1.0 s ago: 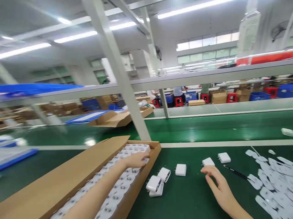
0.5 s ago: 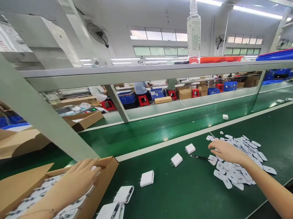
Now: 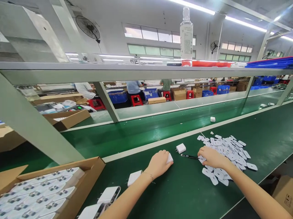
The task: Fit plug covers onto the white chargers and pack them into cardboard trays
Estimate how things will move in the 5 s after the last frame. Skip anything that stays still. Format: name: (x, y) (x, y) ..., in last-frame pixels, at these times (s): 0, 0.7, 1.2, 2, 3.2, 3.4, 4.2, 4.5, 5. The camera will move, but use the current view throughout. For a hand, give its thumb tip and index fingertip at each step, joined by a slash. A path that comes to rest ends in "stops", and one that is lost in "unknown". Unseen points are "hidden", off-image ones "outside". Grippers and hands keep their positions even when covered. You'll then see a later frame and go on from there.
white charger: (169, 159) (151, 178) (146, 177) (145, 176) (151, 175) (153, 173) (128, 156) (39, 173) (62, 186)
white plug cover: hidden (179, 155) (153, 165) (147, 175) (153, 176) (155, 174) hidden hidden hidden
white charger: (213, 119) (213, 119) (213, 119) (213, 119) (213, 119) (213, 119) (213, 119) (213, 119) (165, 136)
left hand: (172, 161)/(170, 159) (158, 184)/(153, 172) (152, 179)/(153, 170) (148, 175)/(155, 169) (151, 176)/(153, 172) (153, 175)/(155, 170) (123, 154)/(128, 145) (53, 166)/(67, 156) (60, 198)/(71, 186)
right hand: (205, 162)/(199, 158) (178, 159)/(176, 152) (157, 169)/(152, 165) (157, 179)/(144, 174) (153, 176)/(149, 170) (155, 171)/(151, 171) (155, 166)/(153, 152) (174, 149)/(171, 146) (168, 133)/(162, 132)

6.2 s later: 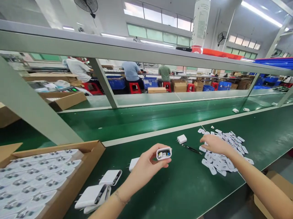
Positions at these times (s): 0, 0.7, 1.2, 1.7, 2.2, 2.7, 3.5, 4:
white charger: (163, 154) (142, 161) (136, 161) (143, 151) (143, 147) (142, 145) (146, 147) (145, 149)
white plug cover: hidden (188, 145) (170, 140) (162, 153) (155, 164) (154, 165) (158, 162) (158, 163)
left hand: (171, 158)/(170, 152) (160, 165)/(160, 158) (155, 172)/(159, 163) (157, 168)/(158, 162) (158, 168)/(160, 163) (151, 165)/(152, 154) (152, 160)/(158, 159) (159, 169)/(161, 157)
right hand: (202, 144)/(201, 143) (189, 145)/(186, 147) (170, 140)/(170, 142) (163, 153)/(159, 151) (159, 166)/(150, 159) (157, 162)/(154, 152) (160, 157)/(154, 158) (160, 157)/(153, 158)

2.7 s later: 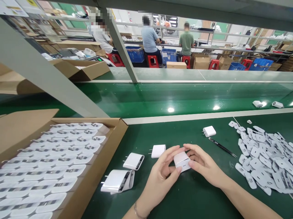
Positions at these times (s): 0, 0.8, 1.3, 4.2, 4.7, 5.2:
white charger: (258, 104) (258, 104) (258, 104) (227, 109) (209, 133) (210, 130)
white charger: (277, 105) (277, 105) (277, 105) hidden hidden (190, 165)
left hand: (180, 165)/(179, 147) (181, 158)/(186, 155) (189, 171)/(189, 153) unknown
right hand: (188, 163)/(182, 147) (191, 157)/(183, 155) (191, 157)/(182, 155) (229, 113)/(224, 107) (216, 138)/(205, 127) unknown

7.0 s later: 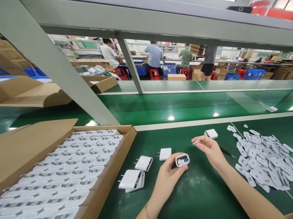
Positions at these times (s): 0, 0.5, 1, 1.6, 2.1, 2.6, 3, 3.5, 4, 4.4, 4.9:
white charger: (182, 160) (182, 159) (187, 165) (189, 166) (187, 164) (188, 163) (187, 161) (189, 165) (192, 165) (179, 155) (192, 171)
white plug cover: (196, 143) (195, 152) (196, 158) (191, 166) (189, 166) (189, 165) (188, 164) (190, 166) (193, 167) (181, 156) (194, 173)
left hand: (186, 165)/(186, 156) (185, 164)/(185, 155) (190, 168)/(191, 158) (189, 172)/(193, 157) (187, 166)/(191, 156) (186, 169)/(190, 154) (188, 166)/(186, 155) (193, 170)/(190, 163) (190, 168)/(189, 159) (175, 155)/(179, 153) (188, 166)/(191, 166)
right hand: (196, 144)/(195, 143) (197, 159)/(192, 146) (194, 163)/(196, 155) (190, 175)/(191, 163) (191, 166)/(189, 156) (193, 161)/(186, 151) (193, 160)/(185, 154) (193, 168)/(187, 167) (195, 168)/(188, 168) (197, 162)/(190, 152) (197, 169)/(189, 163)

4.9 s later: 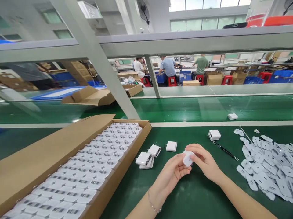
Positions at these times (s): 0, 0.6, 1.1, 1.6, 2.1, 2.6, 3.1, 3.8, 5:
white charger: (188, 158) (188, 154) (188, 156) (189, 158) (187, 154) (171, 142) stops
white charger: (233, 116) (233, 116) (233, 116) (233, 116) (233, 116) (233, 116) (176, 114) (179, 153) hidden
left hand: (185, 154)/(189, 155) (187, 158)/(185, 147) (182, 156)/(188, 148) (186, 154)/(191, 151) (181, 159)/(191, 152) (168, 146)/(172, 142) (170, 147)/(169, 140) (186, 156)/(186, 146) unknown
right hand: (191, 156)/(185, 151) (194, 152)/(186, 148) (194, 156)/(188, 154) (192, 155)/(190, 156) (195, 147)/(189, 146) (191, 126)/(188, 127) (182, 120)/(180, 115) (203, 149)/(203, 135) unknown

